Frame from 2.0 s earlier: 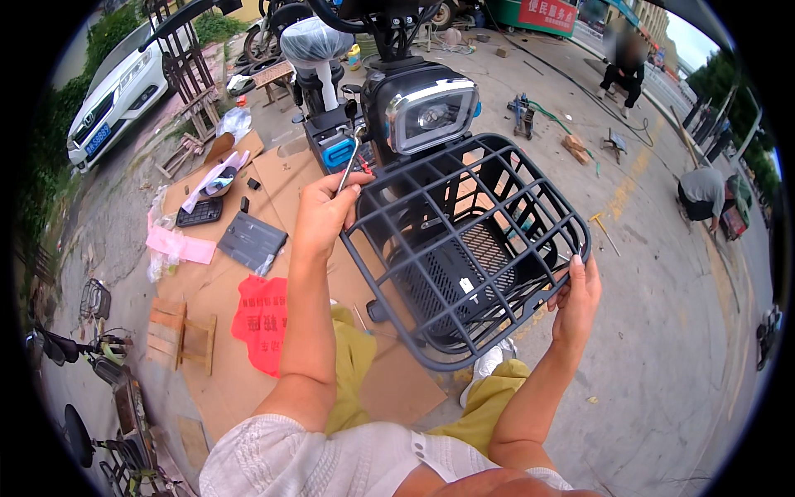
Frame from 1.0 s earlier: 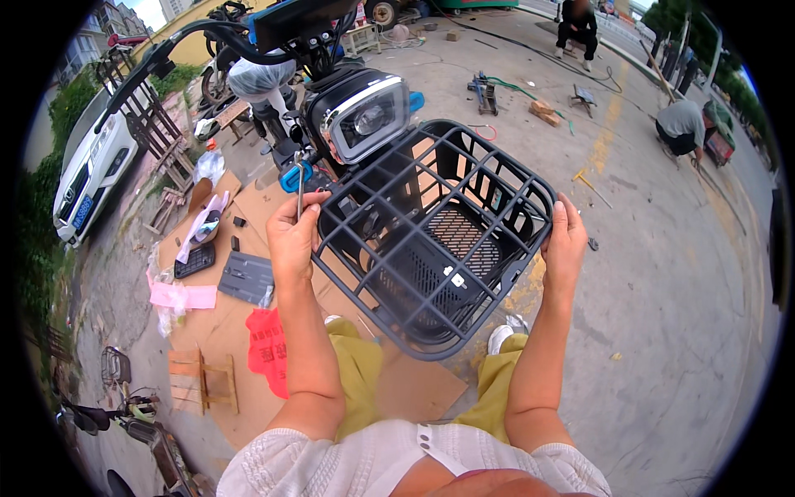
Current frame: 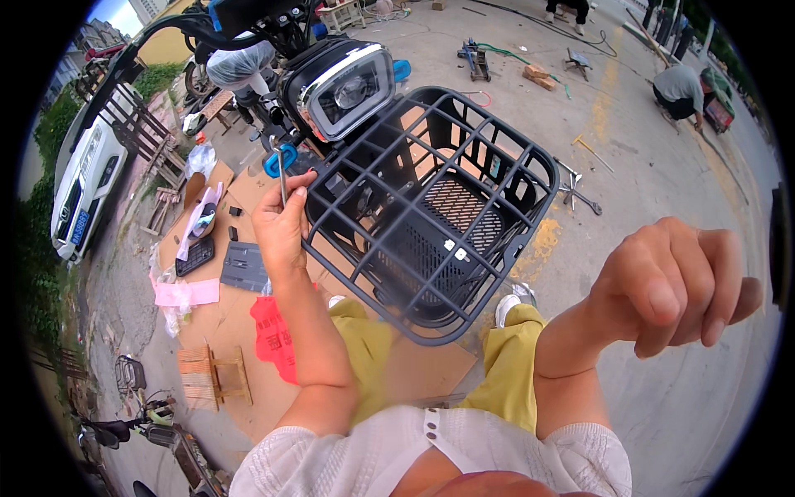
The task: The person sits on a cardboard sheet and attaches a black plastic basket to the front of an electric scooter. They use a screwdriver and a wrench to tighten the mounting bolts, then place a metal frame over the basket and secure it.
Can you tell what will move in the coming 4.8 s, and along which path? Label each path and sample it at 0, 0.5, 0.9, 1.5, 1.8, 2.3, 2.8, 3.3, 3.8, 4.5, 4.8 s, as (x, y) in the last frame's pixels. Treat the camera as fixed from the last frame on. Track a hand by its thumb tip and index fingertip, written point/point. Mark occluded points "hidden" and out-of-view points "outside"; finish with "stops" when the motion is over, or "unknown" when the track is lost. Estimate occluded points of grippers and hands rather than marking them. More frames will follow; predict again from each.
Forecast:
black metal grid basket lid: (429, 209) (429, 212) (431, 214) (411, 220) (411, 220) (411, 216) stops
silver L-shaped socket wrench: (282, 176) (273, 176) (274, 174) (259, 174) hidden hidden hidden (316, 264) stops
left hand: (302, 185)/(307, 174) (297, 186)/(301, 176) (298, 186)/(302, 176) (271, 188)/(282, 179) (285, 223)/(299, 221) (279, 191)/(283, 173) (318, 193)/(321, 175) (318, 185)/(325, 169) (328, 170)/(332, 157) (331, 157)/(332, 154) (329, 156)/(331, 153)
right hand: (745, 301)/(706, 332) (703, 393)/(689, 404) (711, 372)/(689, 387) (675, 299)/(637, 329) (626, 233)/(607, 266) (443, 105)/(445, 99) (417, 102)/(420, 92) (421, 101)/(420, 92) (423, 104)/(420, 90) (418, 102)/(416, 96) (411, 93)/(410, 86)

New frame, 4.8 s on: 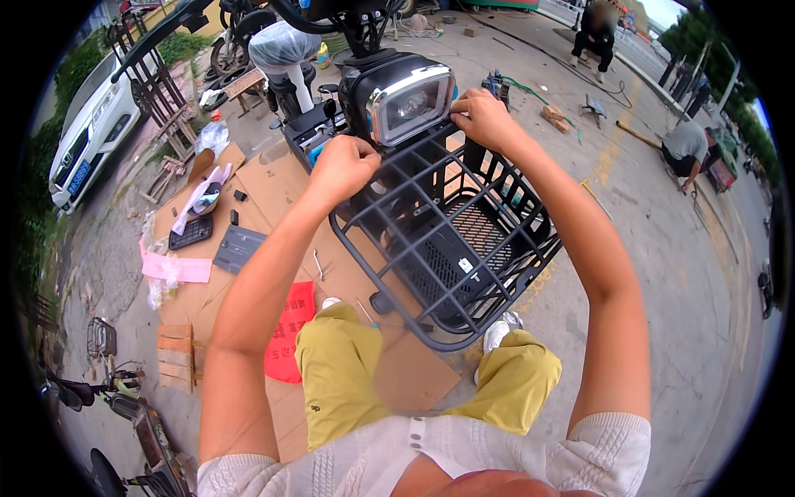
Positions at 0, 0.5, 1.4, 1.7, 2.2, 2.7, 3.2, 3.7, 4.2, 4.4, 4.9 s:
black metal grid basket lid: (440, 229) (440, 235) (454, 208) (461, 209) (453, 213) (447, 225) (444, 235) stops
right hand: (452, 118)/(451, 111) (451, 131)/(447, 118) (452, 123)/(457, 120) (514, 111)/(493, 105) (540, 141)/(523, 127) (451, 121)/(449, 116) (456, 133)/(466, 118) (452, 133)/(453, 117) (445, 120)/(450, 114) stops

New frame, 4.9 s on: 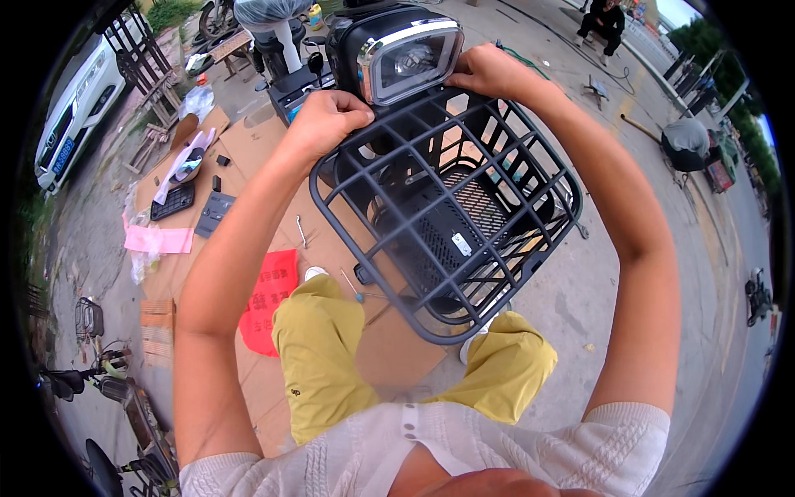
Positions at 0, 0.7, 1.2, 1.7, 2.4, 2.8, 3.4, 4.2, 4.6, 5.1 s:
left hand: (371, 116)/(370, 116) (374, 114)/(369, 116) (377, 113)/(368, 114) (369, 118)/(371, 116) (352, 118)/(377, 114) (349, 117)/(392, 110) (345, 119)/(388, 109) (356, 111)/(401, 108) (364, 113)/(404, 115) (364, 110)/(404, 114)
right hand: (453, 81)/(460, 72) (458, 76)/(457, 71) (457, 78)/(458, 73) (463, 90)/(457, 75) (463, 92)/(455, 75) (466, 90)/(458, 76) (469, 86)/(459, 77) (433, 89)/(466, 89) (437, 91)/(469, 90) (440, 88)/(453, 77)

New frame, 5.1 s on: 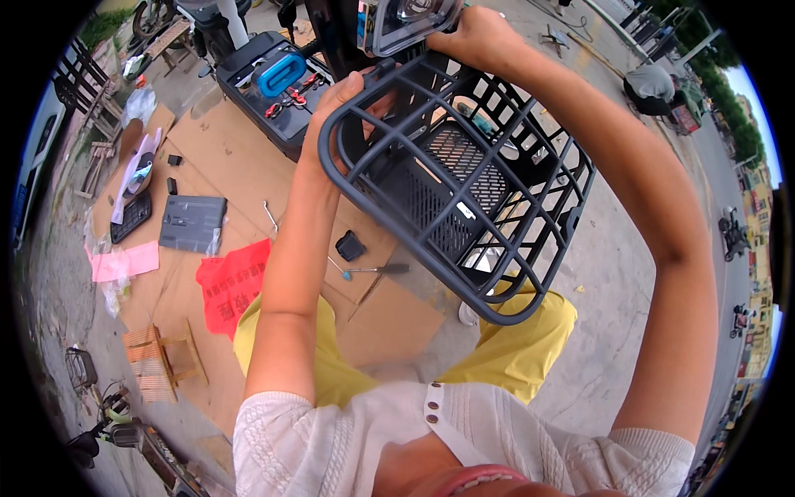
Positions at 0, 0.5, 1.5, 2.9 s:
left hand: (353, 65)/(395, 68) (350, 65)/(393, 69) (350, 67)/(379, 75) (367, 61)/(397, 75)
right hand: (434, 38)/(443, 27) (443, 37)/(463, 40) (448, 37)/(450, 39) (448, 37)/(474, 39)

